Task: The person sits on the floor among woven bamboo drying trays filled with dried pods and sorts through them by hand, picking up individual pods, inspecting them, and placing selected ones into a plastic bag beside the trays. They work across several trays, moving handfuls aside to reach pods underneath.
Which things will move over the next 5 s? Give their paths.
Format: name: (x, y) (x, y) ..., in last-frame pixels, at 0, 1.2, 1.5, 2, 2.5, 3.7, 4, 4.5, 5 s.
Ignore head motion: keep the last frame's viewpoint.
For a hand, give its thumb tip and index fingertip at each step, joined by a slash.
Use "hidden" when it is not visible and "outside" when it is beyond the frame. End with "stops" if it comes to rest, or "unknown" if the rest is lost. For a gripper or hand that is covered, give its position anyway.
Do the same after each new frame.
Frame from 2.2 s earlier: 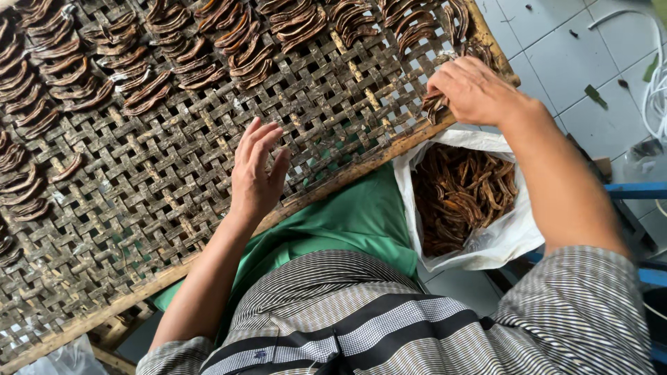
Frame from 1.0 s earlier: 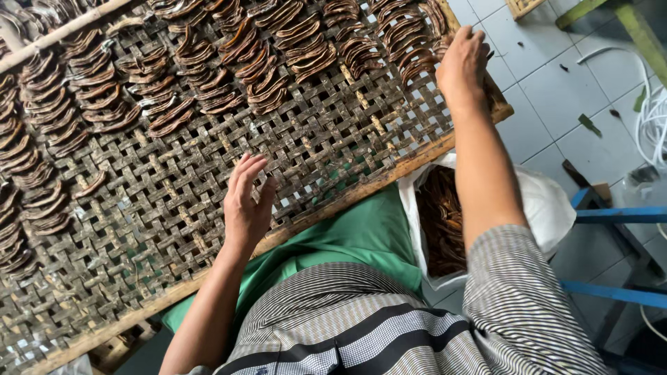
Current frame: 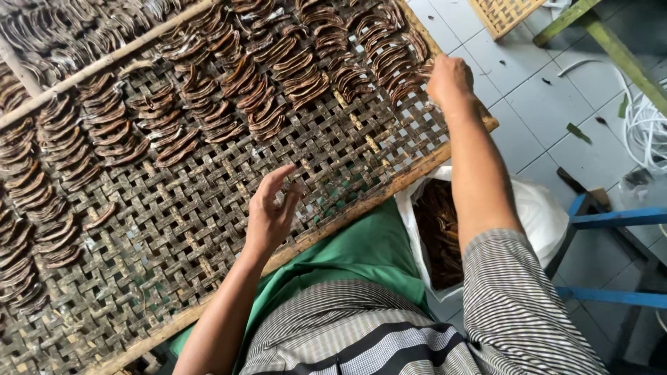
handful of dried brown pods: (431, 71) (457, 97) (457, 100) (477, 101) (459, 99) (396, 117) (317, 154) (299, 178) (291, 184)
left hand: (298, 189)/(295, 168) (265, 164)/(267, 157) (267, 174)/(270, 173) (278, 170)/(284, 165) (314, 171)/(318, 162) (319, 161)/(323, 149) (294, 138)/(310, 138) (283, 172)/(291, 156) (276, 183)/(286, 159)
right hand: (437, 74)/(439, 65) (462, 95)/(472, 89) (460, 99)/(472, 93) (464, 105)/(464, 91) (457, 96)/(466, 89) (385, 120)/(396, 106) (336, 163)/(332, 127) (420, 49)/(425, 41) (402, 12)/(410, 10)

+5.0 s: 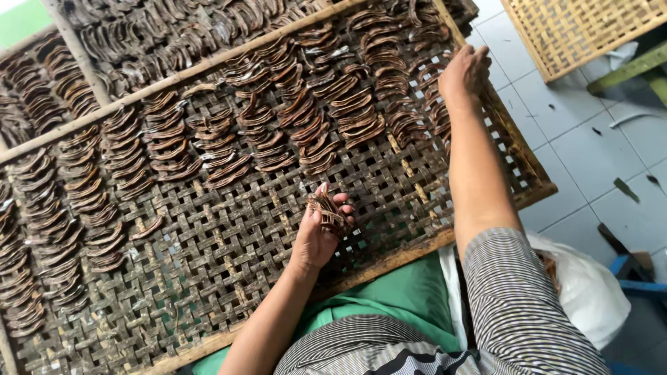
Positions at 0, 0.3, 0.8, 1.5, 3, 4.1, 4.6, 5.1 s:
handful of dried brown pods: (328, 213) (319, 211) (309, 194) (276, 228) (272, 261) (223, 260) outside hidden
small bunch of curved dried pods: hidden hidden (359, 156) (317, 190) (287, 219) hidden hidden hidden
left hand: (315, 212)/(325, 185) (315, 210)/(316, 183) (325, 189)/(313, 169) (286, 227)/(270, 201) (293, 268)/(277, 243) (228, 248)/(219, 243) outside (57, 369)/outside
right hand: (460, 50)/(468, 49) (460, 51)/(466, 48) (358, 163)/(354, 149) (315, 192)/(306, 184) (273, 237)/(275, 221) (239, 303)/(226, 253) (303, 224)/(299, 202) (427, 120)/(427, 112)

